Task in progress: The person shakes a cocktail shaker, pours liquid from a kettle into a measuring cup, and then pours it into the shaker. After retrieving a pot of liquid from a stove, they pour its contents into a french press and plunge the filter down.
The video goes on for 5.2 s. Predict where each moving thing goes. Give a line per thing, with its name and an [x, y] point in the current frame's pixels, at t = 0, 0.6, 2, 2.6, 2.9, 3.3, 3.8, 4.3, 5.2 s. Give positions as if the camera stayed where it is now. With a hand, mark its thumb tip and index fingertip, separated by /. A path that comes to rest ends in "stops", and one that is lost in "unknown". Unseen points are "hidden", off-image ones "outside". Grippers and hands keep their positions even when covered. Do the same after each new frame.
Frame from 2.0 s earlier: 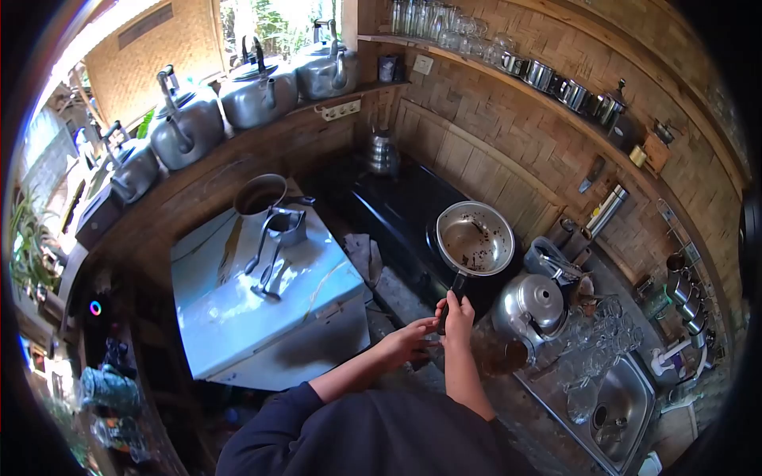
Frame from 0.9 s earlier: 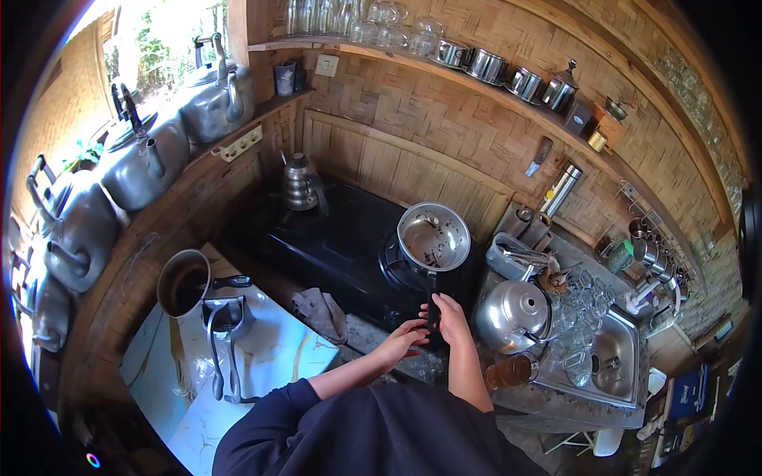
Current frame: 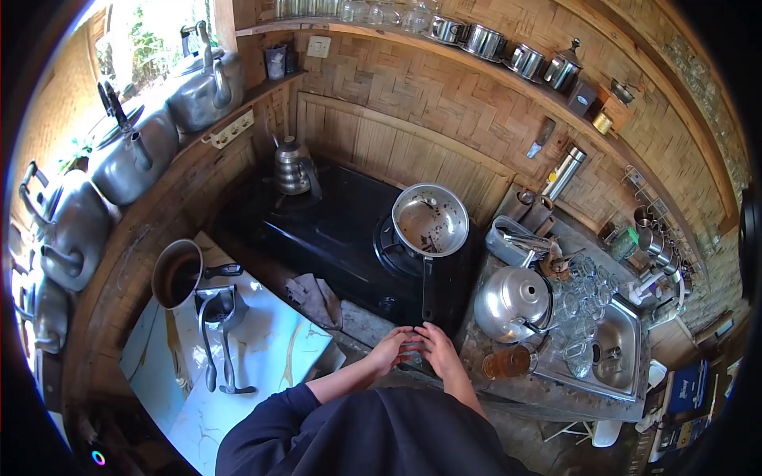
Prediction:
left hand: [407, 336]/[412, 329] [395, 356]/[411, 357] unknown
right hand: [432, 326]/[423, 324] [407, 390]/[407, 358] outside unknown

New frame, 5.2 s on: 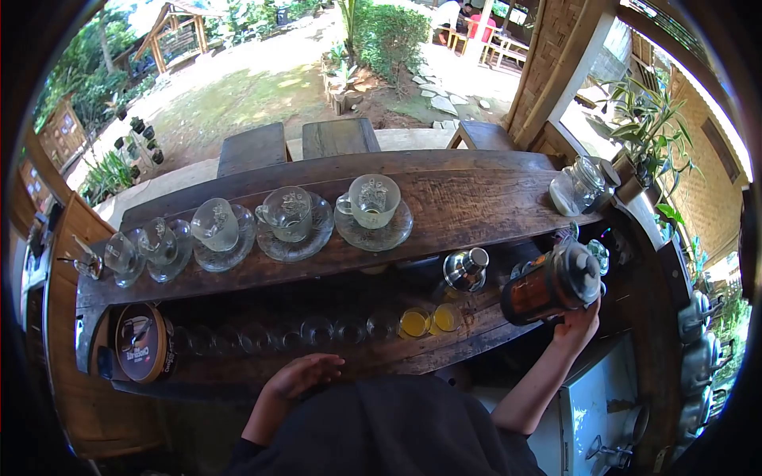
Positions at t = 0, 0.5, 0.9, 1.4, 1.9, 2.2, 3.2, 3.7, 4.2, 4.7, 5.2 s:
french press with black lid: [550, 284] [538, 209] [485, 195] [461, 196] [451, 192] [450, 194] [446, 192] [447, 193] [443, 191] stops
left hand: [316, 359]/[336, 358] [295, 355]/[313, 369] [298, 354]/[315, 367] [299, 354]/[316, 367] [281, 362]/[300, 374] [283, 370]/[286, 370] stops
right hand: [595, 295]/[586, 280] [593, 202]/[575, 200] [537, 177]/[524, 190] [499, 170]/[490, 178] [480, 161]/[474, 169] [477, 158]/[470, 169] [473, 159]/[465, 172] [473, 160]/[465, 173] [467, 158]/[458, 172] stops

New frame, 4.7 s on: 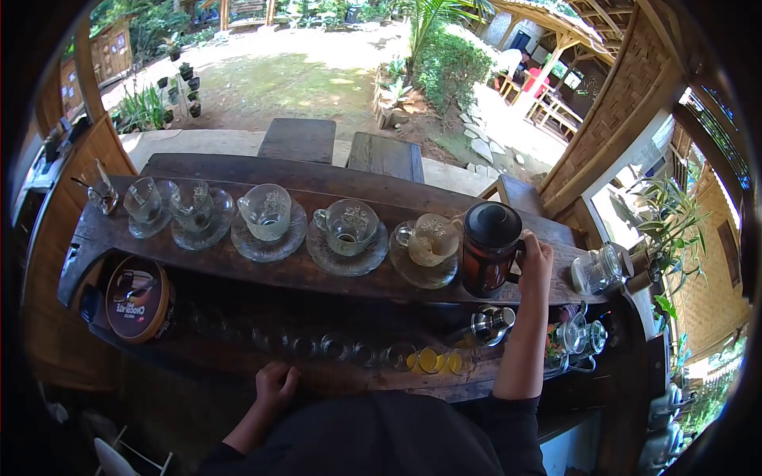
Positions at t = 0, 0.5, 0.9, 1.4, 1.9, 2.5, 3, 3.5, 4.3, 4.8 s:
right hand: [526, 231]/[518, 242] [524, 231]/[515, 241] [522, 231]/[513, 241] [521, 231]/[512, 239] [524, 227]/[516, 252] [524, 229]/[517, 253] [521, 233]/[511, 246] [521, 234]/[513, 250] [522, 232]/[520, 259] [525, 230]/[517, 254]

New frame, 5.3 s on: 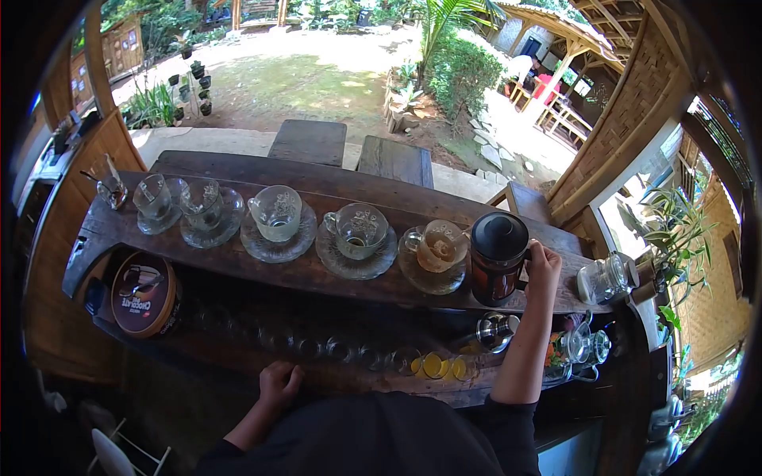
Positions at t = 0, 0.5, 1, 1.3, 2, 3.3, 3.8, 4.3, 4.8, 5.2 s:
french press with black lid: [498, 257] [499, 258] [497, 258] [495, 257] [494, 258] [513, 266] [532, 269] [466, 287] [405, 279] [392, 275]
left hand: [298, 370]/[296, 374] [299, 371]/[294, 375] [299, 371]/[295, 375] [299, 371]/[295, 375] [298, 370]/[297, 374] [297, 369]/[292, 370] [292, 371]/[288, 370] [291, 372]/[289, 373] [215, 359]/[216, 361] [209, 348]/[212, 352]
right hand: [532, 241]/[523, 248] [533, 240]/[523, 248] [532, 238]/[528, 262] [530, 238]/[527, 263] [529, 238]/[528, 265] [553, 250]/[544, 267] [589, 254]/[578, 276] [529, 280]/[512, 285] [463, 273]/[445, 283] [440, 270]/[430, 281]

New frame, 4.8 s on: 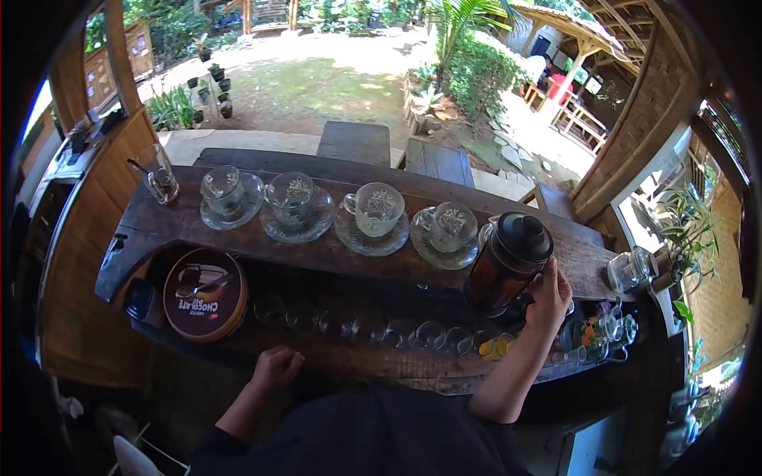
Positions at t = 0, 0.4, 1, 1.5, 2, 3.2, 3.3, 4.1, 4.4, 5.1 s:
french press with black lid: [507, 264] [496, 261] [495, 259] [491, 253] stops
left hand: [299, 358]/[298, 359] [290, 347]/[292, 351] [288, 341]/[290, 346] stops
right hand: [553, 257]/[538, 266] [538, 255]/[528, 265] [531, 244]/[524, 257] [527, 231]/[528, 263] [524, 228]/[530, 261] stops

